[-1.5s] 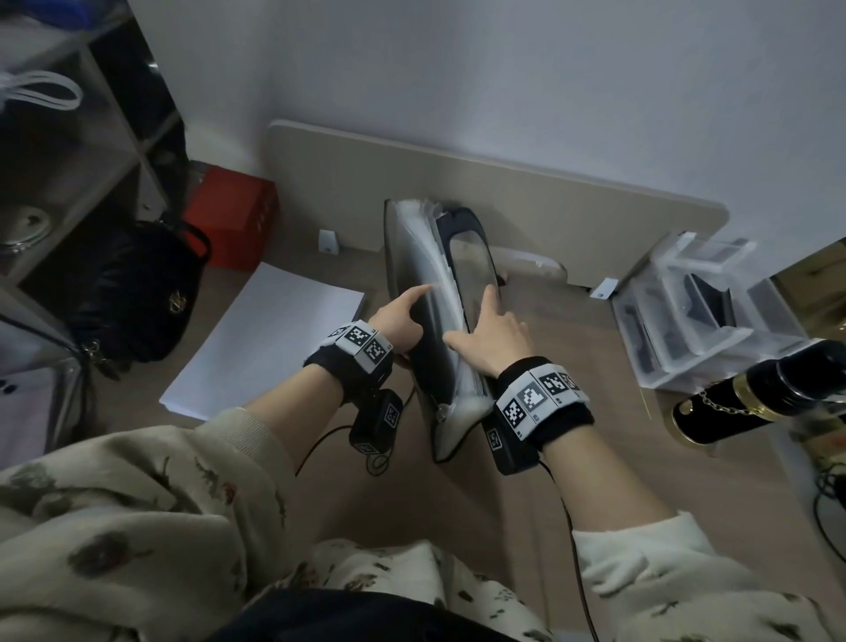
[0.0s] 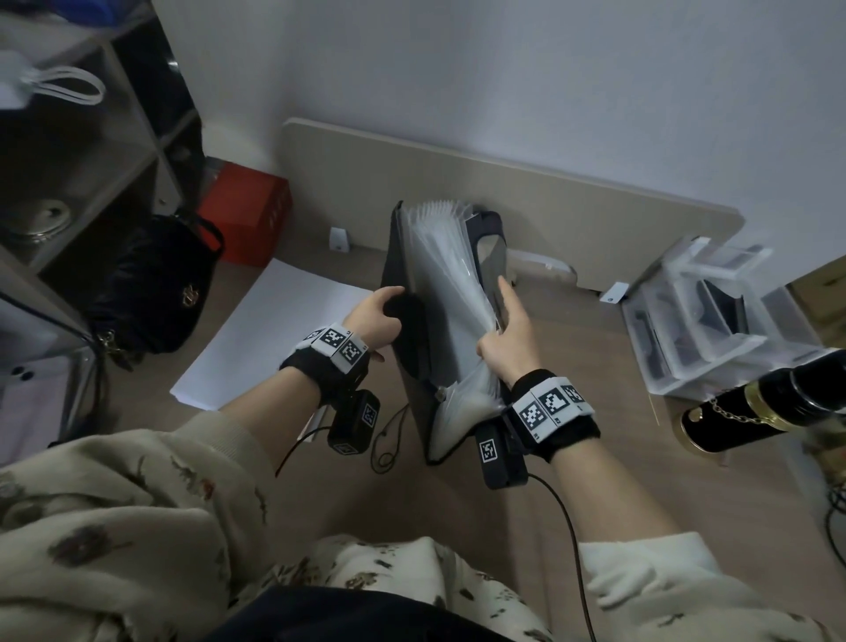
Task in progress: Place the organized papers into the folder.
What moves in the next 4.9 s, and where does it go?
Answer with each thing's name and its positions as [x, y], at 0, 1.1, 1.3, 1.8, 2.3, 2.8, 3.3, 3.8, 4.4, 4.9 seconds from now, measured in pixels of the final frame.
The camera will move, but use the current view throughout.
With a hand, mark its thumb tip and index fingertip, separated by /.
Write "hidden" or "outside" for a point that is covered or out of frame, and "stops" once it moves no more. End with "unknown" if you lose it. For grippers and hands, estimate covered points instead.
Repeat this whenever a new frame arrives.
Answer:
black accordion folder with string: [449, 324] [434, 307] [430, 306] [414, 295] [411, 290] [412, 290] [414, 292] [415, 291] [413, 292] [408, 292]
stack of white papers: [271, 339] [271, 339] [271, 339] [271, 339] [281, 340] [287, 345] [286, 342] [289, 343] [289, 345] [284, 353]
left hand: [390, 327]/[405, 286] [385, 294]/[391, 273] [342, 297]/[343, 281] [248, 337]/[211, 319] [268, 354]/[228, 333] [257, 366]/[251, 347] [259, 358]/[247, 346] [264, 346]/[247, 348] [267, 348]/[248, 350] [263, 357]/[249, 358]
right hand: [485, 346]/[495, 274] [468, 329]/[468, 269] [465, 328]/[465, 268] [446, 326]/[448, 262] [442, 322]/[445, 260] [443, 322]/[445, 259] [445, 321]/[448, 259] [447, 321]/[449, 259] [445, 321]/[445, 258] [441, 321]/[441, 258]

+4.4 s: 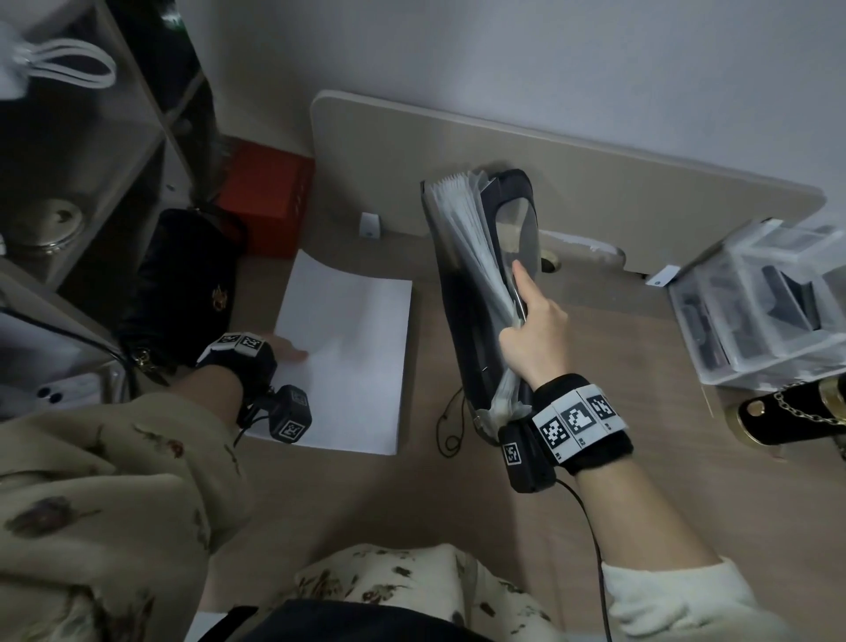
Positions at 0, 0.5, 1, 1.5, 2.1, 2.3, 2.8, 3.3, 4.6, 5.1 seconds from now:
black accordion folder with string: [481, 299] [476, 300] [479, 301] [494, 301] [571, 282] [568, 282] [568, 288] [552, 285] [557, 289] [552, 294]
stack of white papers: [338, 355] [332, 363] [334, 365] [365, 352] [436, 325] [450, 319] [469, 333] [479, 359] [456, 377] [461, 426]
left hand: [307, 352]/[283, 352] [302, 361]/[285, 360] [299, 362]/[289, 369] [324, 346]/[315, 337] [374, 327]/[368, 314] [385, 320]/[378, 303] [392, 319]/[393, 303] [412, 328]/[405, 302] [375, 351]/[387, 341] [383, 382]/[390, 388]
right hand: [520, 333]/[517, 261] [516, 333]/[513, 261] [519, 332]/[516, 260] [536, 334]/[535, 260] [589, 335]/[607, 265] [583, 333]/[601, 263] [585, 337]/[602, 265] [572, 340]/[585, 269] stops

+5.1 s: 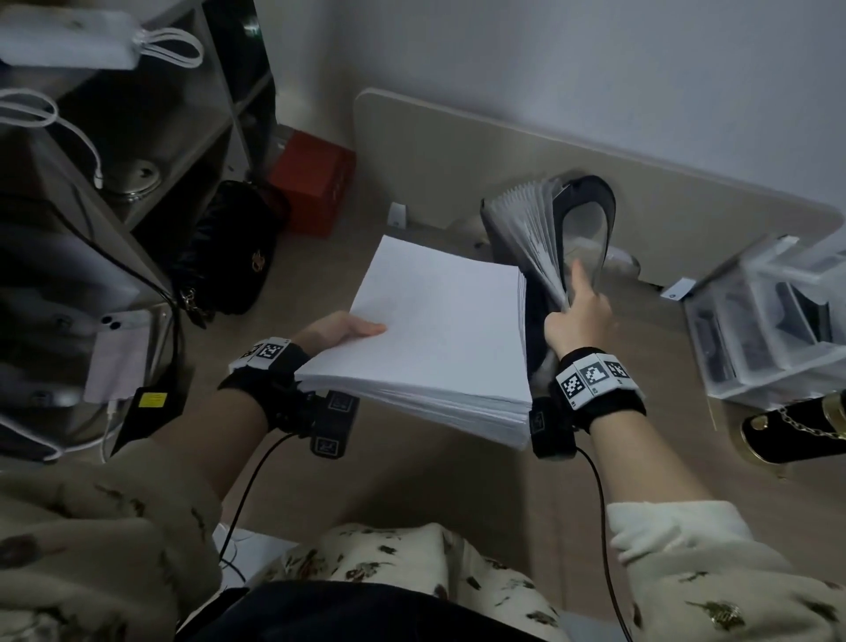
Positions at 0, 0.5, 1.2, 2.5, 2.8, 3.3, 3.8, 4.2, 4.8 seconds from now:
black accordion folder with string: [549, 275] [535, 276] [539, 288] [515, 316] [519, 316] [521, 313] [520, 308] [527, 312] [526, 313]
stack of white papers: [430, 331] [444, 314] [446, 286] [490, 271] [489, 270] [488, 314] [487, 313] [502, 322] [504, 295]
left hand: [384, 332]/[391, 340] [397, 315]/[399, 314] [401, 285]/[409, 272] [495, 297]/[487, 288] [500, 310]/[481, 259] [506, 285]/[489, 231] [486, 244]/[470, 205] [523, 293]/[497, 237] [508, 305]/[496, 240]
right hand: [567, 316]/[580, 260] [563, 326]/[564, 264] [571, 334]/[568, 269] [532, 340]/[542, 281] [539, 338]/[546, 278] [537, 342]/[548, 274] [538, 339]/[547, 272] [543, 336]/[547, 275] [544, 336]/[550, 273]

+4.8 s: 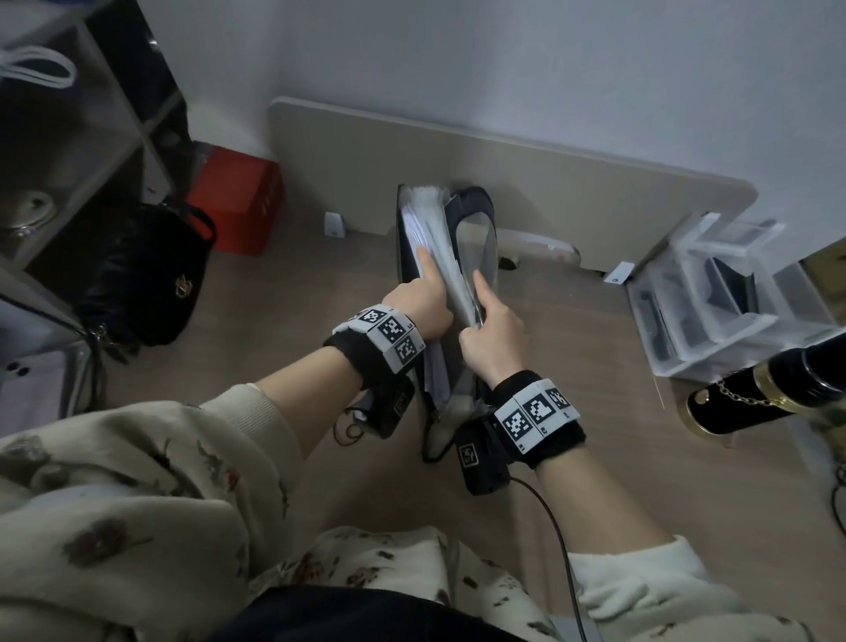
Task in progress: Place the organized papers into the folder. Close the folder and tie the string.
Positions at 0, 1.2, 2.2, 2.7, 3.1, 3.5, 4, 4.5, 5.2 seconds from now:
black accordion folder with string: [453, 315] [454, 315] [454, 314] [461, 313] [470, 318] [456, 314] [446, 338] [450, 346] [450, 350]
stack of white papers: [431, 298] [437, 312] [435, 314] [443, 316] [447, 309] [423, 300] [408, 300] [436, 307] [461, 344]
left hand: [435, 308]/[418, 243] [448, 265]/[425, 245] [440, 266]/[427, 254] [455, 264]/[424, 270] [440, 260]/[444, 275] [406, 302]/[406, 240] [379, 293]/[395, 237] [415, 306]/[418, 255] [441, 364]/[438, 357]
right hand: [472, 337]/[474, 272] [466, 335]/[475, 271] [464, 332]/[474, 268] [500, 298]/[500, 275] [495, 307]/[520, 289] [514, 304]/[514, 295] [538, 378]/[568, 400] [544, 403]/[548, 423] [598, 363]/[573, 362]

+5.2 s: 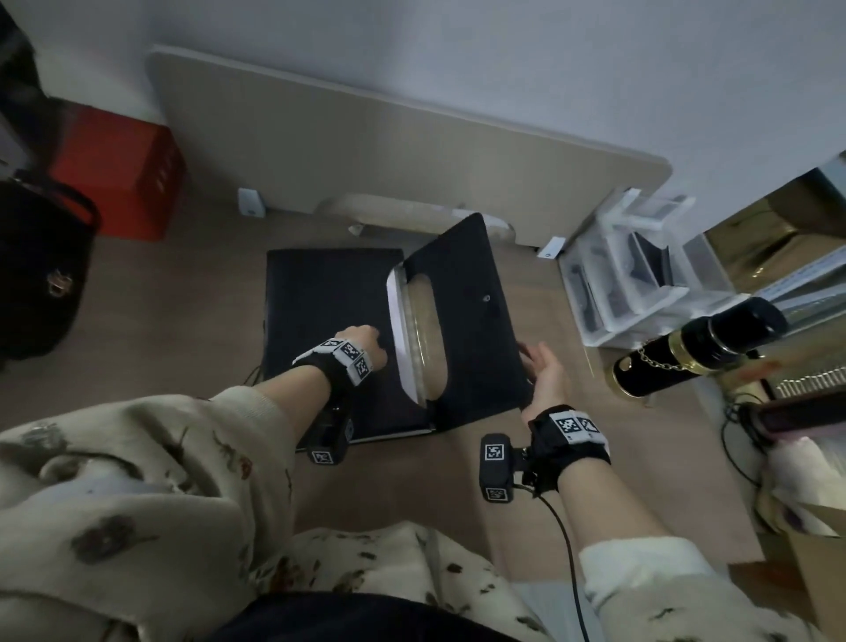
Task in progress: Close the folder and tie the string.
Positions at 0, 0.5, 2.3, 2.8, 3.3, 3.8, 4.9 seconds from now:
black accordion folder with string: [390, 338] [347, 345] [342, 345] [364, 362] stops
left hand: [381, 352]/[378, 344] [326, 360]/[330, 339] [264, 339]/[260, 342] unknown
right hand: [535, 343]/[513, 343] [404, 359]/[398, 344] [364, 369]/[382, 330] [384, 388]/[403, 348] stops

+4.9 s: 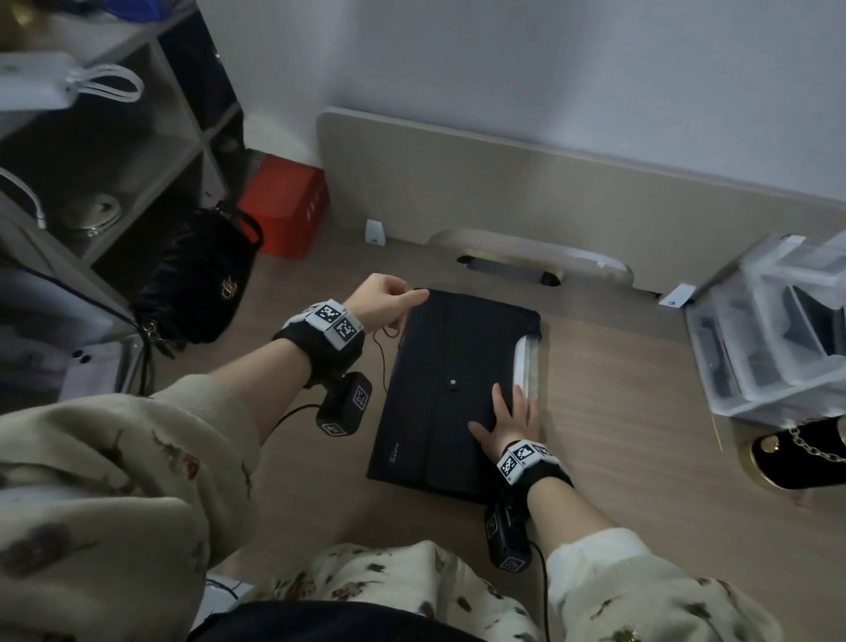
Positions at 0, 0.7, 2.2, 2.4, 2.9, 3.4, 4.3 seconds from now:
left hand: [428, 292]/[409, 310] [481, 397]/[482, 398] [426, 368]/[408, 374] [399, 362]/[391, 363] [389, 330]/[376, 337] [419, 299]/[406, 316] [435, 312]/[426, 311]
right hand: [470, 421]/[495, 385] [496, 394]/[480, 388] [443, 397]/[448, 412] [443, 391]/[450, 414] [450, 385]/[439, 384] [441, 364]/[428, 351] [473, 377]/[485, 392]

